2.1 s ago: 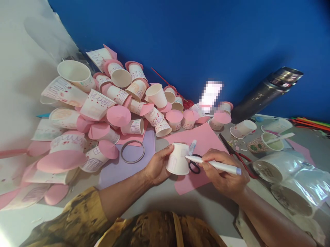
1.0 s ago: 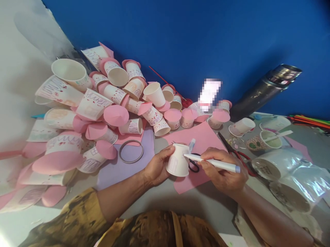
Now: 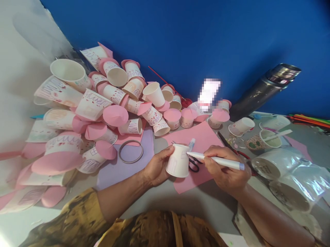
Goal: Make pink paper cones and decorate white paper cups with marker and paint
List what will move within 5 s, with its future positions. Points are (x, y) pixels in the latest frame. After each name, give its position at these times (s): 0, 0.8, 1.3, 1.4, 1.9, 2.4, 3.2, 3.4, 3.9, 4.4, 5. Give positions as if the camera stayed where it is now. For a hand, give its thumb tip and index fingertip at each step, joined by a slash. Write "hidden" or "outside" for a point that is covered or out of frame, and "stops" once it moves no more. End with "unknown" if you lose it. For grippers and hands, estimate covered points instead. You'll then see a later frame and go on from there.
white paper cup with purple drawings: (178, 161) (178, 161) (179, 161) (179, 161) (179, 152) (198, 156) (180, 143) stops
white marker with pale lavender end: (217, 161) (216, 162) (214, 162) (218, 159) (204, 152) (212, 140) (220, 159) (214, 159) stops
left hand: (176, 146)/(185, 147) (175, 146)/(185, 148) (175, 146)/(185, 149) (175, 146)/(186, 150) (172, 143)/(177, 136) (181, 158)/(186, 152) (180, 153)/(185, 148) (180, 153)/(184, 148) (180, 153)/(185, 151) stops
right hand: (204, 158)/(203, 159) (203, 159)/(204, 163) (205, 159)/(203, 163) (208, 156)/(205, 156) (198, 157)/(193, 153) (209, 143)/(203, 144) (208, 156)/(206, 155) (203, 156)/(200, 157) (202, 155)/(200, 156) (202, 156)/(199, 158) (202, 157)/(200, 159)

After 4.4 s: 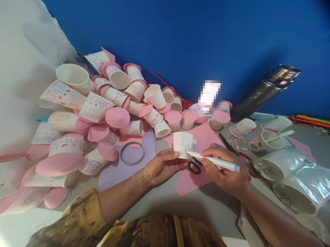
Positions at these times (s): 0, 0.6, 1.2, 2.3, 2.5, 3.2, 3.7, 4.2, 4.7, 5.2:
white marker with pale lavender end: (213, 161) (214, 162) (216, 160) (219, 162) (219, 163) (216, 167) (222, 163) (223, 160) (220, 163) (221, 162)
right hand: (203, 157)/(201, 159) (203, 158)/(201, 160) (205, 156)/(203, 158) (209, 158)/(207, 161) (207, 159)/(205, 162) (205, 163)/(201, 164) (208, 159)/(208, 162) (209, 155)/(209, 159) (208, 159)/(206, 162) (208, 158)/(208, 162)

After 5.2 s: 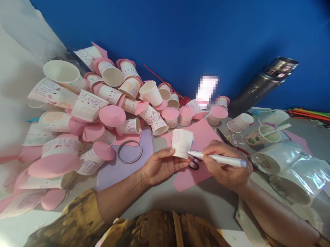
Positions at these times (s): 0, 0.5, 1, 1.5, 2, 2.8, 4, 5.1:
white paper cup with purple drawings: (182, 144) (183, 145) (182, 145) (183, 145) (183, 146) (183, 146) (186, 148) (175, 141)
white marker with pale lavender end: (218, 158) (216, 159) (216, 161) (220, 159) (217, 161) (217, 159) (210, 136) (216, 137)
left hand: (176, 151)/(186, 150) (179, 154)/(188, 151) (179, 154)/(186, 151) (178, 154)/(187, 151) (180, 154)/(187, 151) (180, 154)/(188, 152) (179, 149)/(179, 145) (173, 139)/(180, 144)
right hand: (205, 154)/(205, 158) (204, 155)/(203, 159) (205, 156)/(203, 161) (206, 154)/(205, 158) (205, 156)/(203, 161) (206, 155)/(203, 160) (204, 142)/(198, 134) (217, 148)/(210, 141)

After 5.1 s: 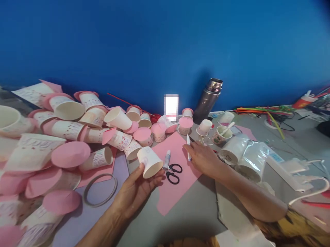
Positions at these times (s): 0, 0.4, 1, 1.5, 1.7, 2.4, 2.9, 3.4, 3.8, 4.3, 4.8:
white paper cup with purple drawings: (150, 162) (152, 161) (149, 161) (151, 169) (142, 175) (138, 175) (150, 165) (154, 178) (159, 176) (154, 170) (153, 171)
white marker with purple end: hidden hidden hidden hidden (182, 145) (184, 149) (188, 154) (170, 155) (170, 160) (182, 153) (194, 153)
left hand: (147, 162)/(157, 164) (147, 163)/(156, 163) (147, 161)/(152, 157) (149, 170)/(155, 164) (138, 174)/(147, 166) (134, 176)/(144, 171) (141, 168)/(156, 162) (145, 190)/(160, 163) (154, 200)/(154, 159) (155, 186)/(148, 160) unknown
right hand: (192, 156)/(185, 151) (214, 135)/(212, 135) (200, 162)/(201, 162) (190, 174)/(190, 171) (190, 174)/(191, 175) (183, 147)/(180, 147) (188, 151)/(184, 153) (168, 189)/(166, 154) (167, 197)/(163, 157) (176, 163)/(173, 150) (187, 153)/(185, 155)

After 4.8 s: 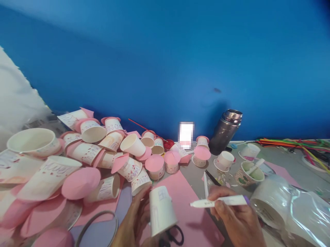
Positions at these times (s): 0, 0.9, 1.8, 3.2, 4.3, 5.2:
white marker with purple end: (220, 202) (204, 236) (207, 241) (215, 235) (208, 211) (215, 242)
right hand: (212, 201)/(207, 203) (194, 241)/(191, 238) (195, 240)/(193, 242) (204, 237)/(201, 241) (201, 231)/(196, 203) outside/(195, 243)

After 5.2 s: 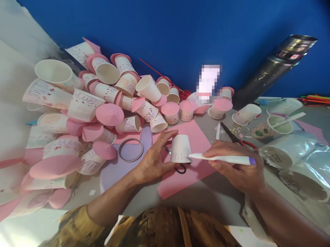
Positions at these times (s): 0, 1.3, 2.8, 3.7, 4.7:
white marker with purple end: (222, 158) (223, 154) (234, 148) (235, 155) (240, 146)
left hand: (181, 164)/(179, 132) (181, 164)/(179, 134) (183, 167)/(175, 137) (188, 170)/(177, 139) (187, 172)/(177, 137)
right hand: (210, 160)/(204, 156) (211, 156)/(207, 159) (220, 147)/(215, 149) (221, 155)/(214, 158) (227, 148)/(217, 143)

